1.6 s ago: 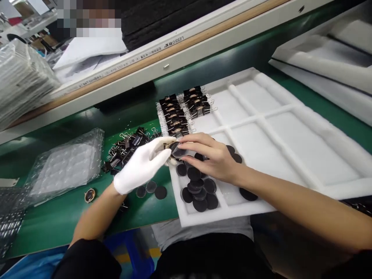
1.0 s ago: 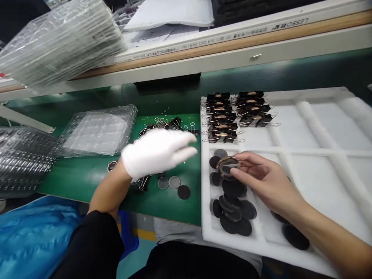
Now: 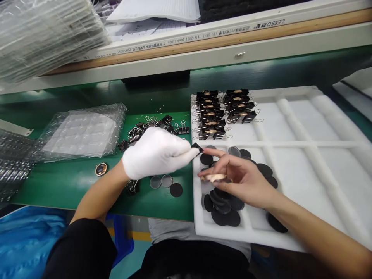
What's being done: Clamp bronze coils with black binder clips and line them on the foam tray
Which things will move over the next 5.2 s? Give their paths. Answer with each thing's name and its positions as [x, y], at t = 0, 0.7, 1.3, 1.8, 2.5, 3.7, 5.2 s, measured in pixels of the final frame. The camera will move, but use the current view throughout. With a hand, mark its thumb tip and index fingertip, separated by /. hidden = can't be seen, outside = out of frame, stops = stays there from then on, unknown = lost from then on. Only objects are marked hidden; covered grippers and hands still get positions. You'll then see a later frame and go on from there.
bronze coil ring: [214, 177] [214, 193] [217, 174] [225, 157] [251, 146] [225, 155] [226, 164]
dark round disc: [216, 181] [217, 179] [219, 177] [227, 160] hidden [227, 159] hidden
black binder clip: [196, 149] [201, 181] [204, 168] [209, 160] [244, 156] [225, 171] [236, 170]
black binder clip: hidden hidden hidden hidden hidden [172, 133] [209, 165]
left hand: [196, 150]/[170, 159] [208, 210]/[175, 175] [203, 177]/[176, 169] [205, 170]/[180, 169] unknown
right hand: [210, 182]/[216, 176] [213, 191]/[212, 194] [214, 182]/[218, 173] [221, 165]/[225, 154] [246, 149]/[241, 148] [223, 158]/[217, 156] [221, 173]/[218, 167]

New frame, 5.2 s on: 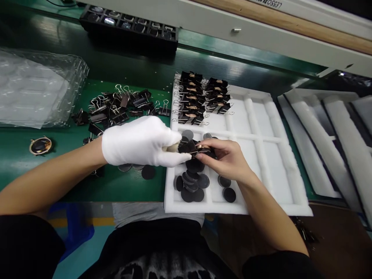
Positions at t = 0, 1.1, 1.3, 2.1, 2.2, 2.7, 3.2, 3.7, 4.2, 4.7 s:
bronze coil ring: [202, 147] [204, 146] [199, 144] [199, 147] [202, 144] [198, 145] [193, 146] [191, 148] [198, 145] [226, 111]
black binder clip: [209, 153] [217, 145] [211, 144] [209, 150] [213, 148] [208, 146] [204, 148] [202, 151] [209, 146] [233, 112]
black binder clip: [187, 146] [195, 148] [191, 141] [189, 149] [192, 145] [189, 141] [183, 144] [180, 147] [188, 144] [217, 112]
left hand: [185, 157]/[160, 154] [194, 144]/[182, 157] [192, 141]/[187, 141] [188, 150]/[187, 148] [190, 147]/[189, 144] [190, 140]/[171, 149] [194, 147]/[186, 146] [193, 150]/[180, 155] [193, 151]/[189, 138] [179, 135]/[178, 113]
right hand: [196, 155]/[193, 150] [202, 148]/[214, 128] [197, 160]/[206, 119] [194, 161]/[197, 147] [196, 158]/[199, 145] [204, 145]/[199, 141] [199, 150]/[198, 143] [197, 157]/[196, 150] [209, 150]/[206, 143] [230, 112]/[232, 107]

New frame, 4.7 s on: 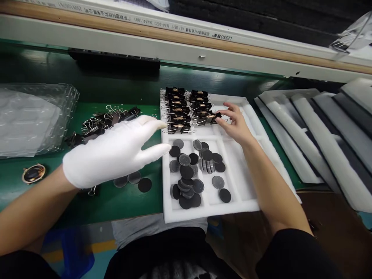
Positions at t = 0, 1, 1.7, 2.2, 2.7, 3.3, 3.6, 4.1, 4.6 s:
black binder clip: [216, 119] [209, 122] [212, 122] stops
bronze coil ring: [34, 174] [34, 174] [34, 178] [152, 174] [184, 153] [180, 152] [183, 160] [184, 160] [189, 155]
dark round disc: [134, 177] [134, 177] [134, 177] [135, 181] [136, 184] [184, 173] [184, 164] [187, 161] [190, 158]
left hand: [167, 148]/[165, 127] [124, 128]/[124, 109] [52, 179]/[37, 166] [157, 188]/[152, 165] [136, 187]/[140, 172] [186, 176]/[179, 169] [183, 165]/[175, 163] [182, 166]/[177, 141] [115, 171]/[96, 169]
right hand: [213, 119]/[215, 114] [206, 123]/[207, 117] unknown

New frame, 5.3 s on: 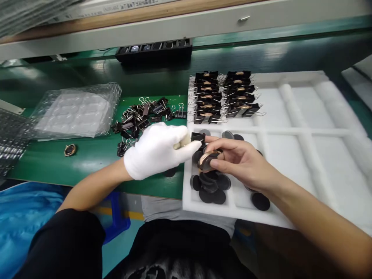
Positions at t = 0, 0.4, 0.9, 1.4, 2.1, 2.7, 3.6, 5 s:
bronze coil ring: [209, 160] [215, 155] [222, 138] [219, 142] [249, 121] [213, 152] [213, 150] [218, 149]
dark round disc: [210, 162] [211, 160] [221, 142] [219, 146] [254, 124] [215, 156] [214, 152] hidden
black binder clip: [198, 140] [207, 142] [199, 136] [208, 146] [244, 136] [210, 167] [211, 163] [231, 153]
black binder clip: hidden hidden hidden hidden [148, 133] [201, 141] [201, 135] [204, 148]
left hand: [198, 143]/[177, 151] [197, 158]/[175, 148] [189, 144]/[170, 146] [197, 152]/[176, 152] [150, 138]/[136, 137] [191, 133]/[173, 143] [196, 144]/[172, 148] [200, 140]/[189, 162]
right hand: [209, 163]/[206, 156] [211, 162]/[210, 155] [221, 140]/[221, 134] [216, 142]/[219, 136] [245, 114]/[240, 122] [212, 156]/[202, 155] [209, 151]/[202, 149] [215, 151]/[212, 150]

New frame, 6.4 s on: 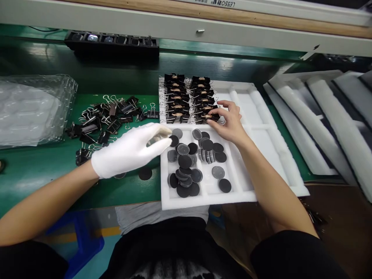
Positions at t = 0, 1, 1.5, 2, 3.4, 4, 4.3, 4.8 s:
bronze coil ring: [2, 165] [2, 165] [36, 163] [60, 155] [193, 144] [195, 142] [202, 139] [202, 141]
bronze coil ring: hidden outside [21, 174] hidden [12, 168] stops
dark round disc: hidden hidden hidden hidden [193, 142] [194, 140] [199, 137] [199, 137]
black binder clip: hidden [89, 183] [89, 183] [89, 183] [89, 183] [84, 185] [84, 183] [67, 190]
left hand: [172, 142]/[172, 136] outside [45, 167]/[33, 157] [75, 160]/[60, 148] [75, 142]/[76, 158] [103, 179]/[86, 175] [100, 178]/[78, 165] [84, 180]/[56, 170]

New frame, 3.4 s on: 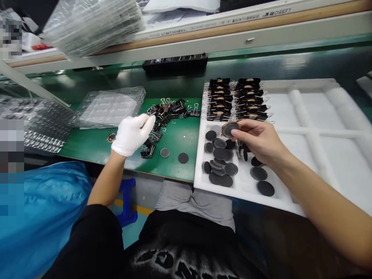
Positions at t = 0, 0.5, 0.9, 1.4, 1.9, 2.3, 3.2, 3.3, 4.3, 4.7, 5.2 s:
bronze coil ring: [231, 129] [231, 128] [236, 124] [235, 125] [236, 137] [237, 152] [224, 163] [227, 164] [248, 122] [281, 106] [267, 110]
dark round disc: [231, 130] [232, 129] [238, 125] [237, 125] [240, 139] hidden hidden hidden [248, 122] [283, 107] [268, 112]
black binder clip: [146, 153] [143, 154] [144, 153] [136, 153] [139, 132] [234, 123] [220, 144] [220, 147] [235, 119] [274, 117] [261, 121]
left hand: [148, 122]/[145, 133] [153, 155]/[144, 149] [152, 153]/[141, 141] [144, 150]/[131, 141] [151, 129]/[145, 128] [246, 128]/[229, 129] [227, 155]/[199, 143] [224, 158]/[198, 143] [226, 126]/[204, 128] [169, 94]/[164, 104] [150, 148]/[141, 139]
right hand: [229, 130]/[231, 129] [231, 131]/[231, 128] [237, 128]/[234, 123] [238, 128]/[234, 124] [239, 137]/[232, 135] [236, 150]/[227, 154] [229, 158]/[225, 163] [232, 161]/[228, 167] [245, 121]/[243, 122] [278, 102]/[273, 110] [268, 107]/[263, 111]

